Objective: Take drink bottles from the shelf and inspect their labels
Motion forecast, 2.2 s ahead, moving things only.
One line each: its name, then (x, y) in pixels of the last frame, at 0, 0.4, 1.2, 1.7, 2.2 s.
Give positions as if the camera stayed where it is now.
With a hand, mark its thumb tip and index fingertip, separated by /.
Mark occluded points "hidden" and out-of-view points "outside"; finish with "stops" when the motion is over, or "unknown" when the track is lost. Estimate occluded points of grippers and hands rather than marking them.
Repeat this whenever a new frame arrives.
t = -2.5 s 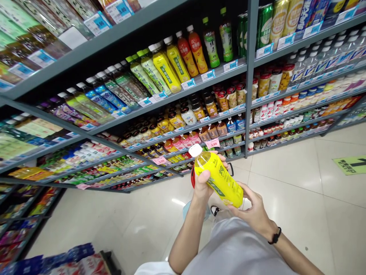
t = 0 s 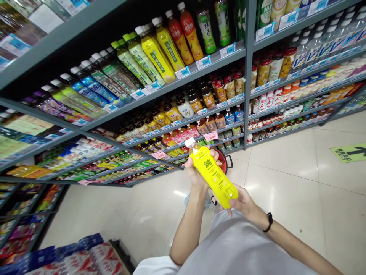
yellow pear drink bottle with white cap: (214, 176) (218, 172) (213, 169) (217, 164) (228, 172)
left hand: (190, 158)/(207, 150) (195, 153)/(208, 148) (187, 152)/(199, 149) (197, 156)/(205, 148) (211, 162)/(214, 153)
right hand: (229, 202)/(219, 192) (224, 196)/(231, 177) (234, 189)/(233, 170) (238, 179)/(233, 164) (243, 172)/(230, 181)

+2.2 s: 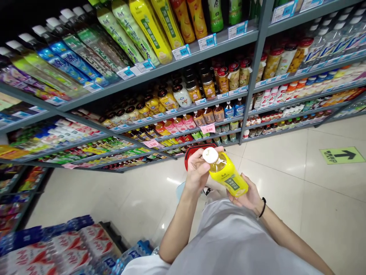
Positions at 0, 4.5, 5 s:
yellow pear drink bottle with white cap: (226, 174) (170, 139) (170, 139)
yellow pear drink bottle with white cap: (168, 21) outside (101, 34)
right hand: (241, 174)/(226, 182) (167, 30)/(171, 26) (155, 67)/(172, 69)

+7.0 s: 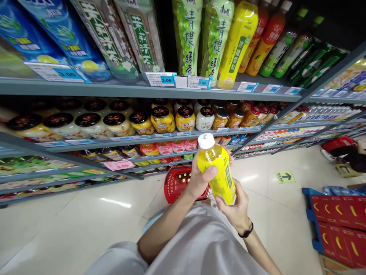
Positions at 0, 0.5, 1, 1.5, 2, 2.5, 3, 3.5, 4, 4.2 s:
yellow pear drink bottle with white cap: (217, 171) (209, 177) (210, 182) (215, 180) (236, 189) (294, 223) outside outside outside outside
left hand: (217, 167)/(220, 148) (196, 174)/(216, 157) (199, 186)/(218, 166) (210, 173)/(225, 161) (240, 186)/(251, 173) (322, 223)/(318, 197) outside outside outside outside
right hand: (214, 198)/(224, 181) (215, 215)/(214, 186) (211, 220)/(213, 190) (214, 216)/(215, 190) (225, 218)/(231, 197) (271, 244)/(278, 222) outside/(346, 265) outside outside outside

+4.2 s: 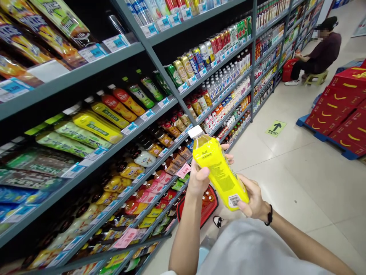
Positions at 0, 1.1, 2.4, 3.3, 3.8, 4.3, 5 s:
yellow pear drink bottle with white cap: (220, 170) (222, 159) (213, 160) (213, 168) (208, 165) (206, 168) (202, 172)
left hand: (209, 168)/(214, 144) (213, 156)/(197, 134) (220, 156)/(196, 140) (202, 156)/(203, 150) (182, 152)/(197, 143) (180, 156)/(189, 149) (177, 165)/(183, 161)
right hand: (236, 203)/(228, 181) (243, 177)/(222, 179) (223, 182)/(219, 169) (230, 175)/(214, 180) (223, 189)/(226, 165) (228, 186)/(230, 169) (220, 172)/(217, 173)

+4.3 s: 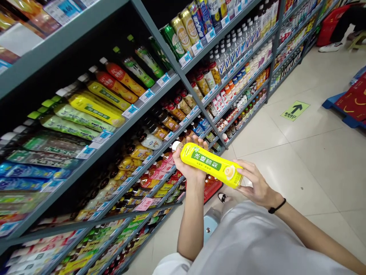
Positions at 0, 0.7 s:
left hand: (179, 148)/(190, 140) (177, 155)/(186, 150)
right hand: (234, 184)/(238, 170) (226, 165)/(222, 165)

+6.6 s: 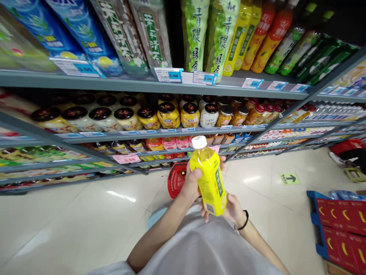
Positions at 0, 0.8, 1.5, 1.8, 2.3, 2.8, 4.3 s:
yellow pear drink bottle with white cap: (209, 178) (211, 172) (207, 171) (200, 170) (201, 165) (234, 168) outside
left hand: (203, 172)/(216, 157) (211, 168)/(215, 150) (205, 163)/(211, 150) (194, 154)/(204, 147) (197, 146)/(204, 143) (233, 154)/(241, 146) outside
right hand: (227, 196)/(207, 196) (219, 199)/(212, 188) (215, 196)/(209, 190) (215, 194)/(201, 195) (219, 182)/(201, 193) (256, 194)/(233, 189) outside

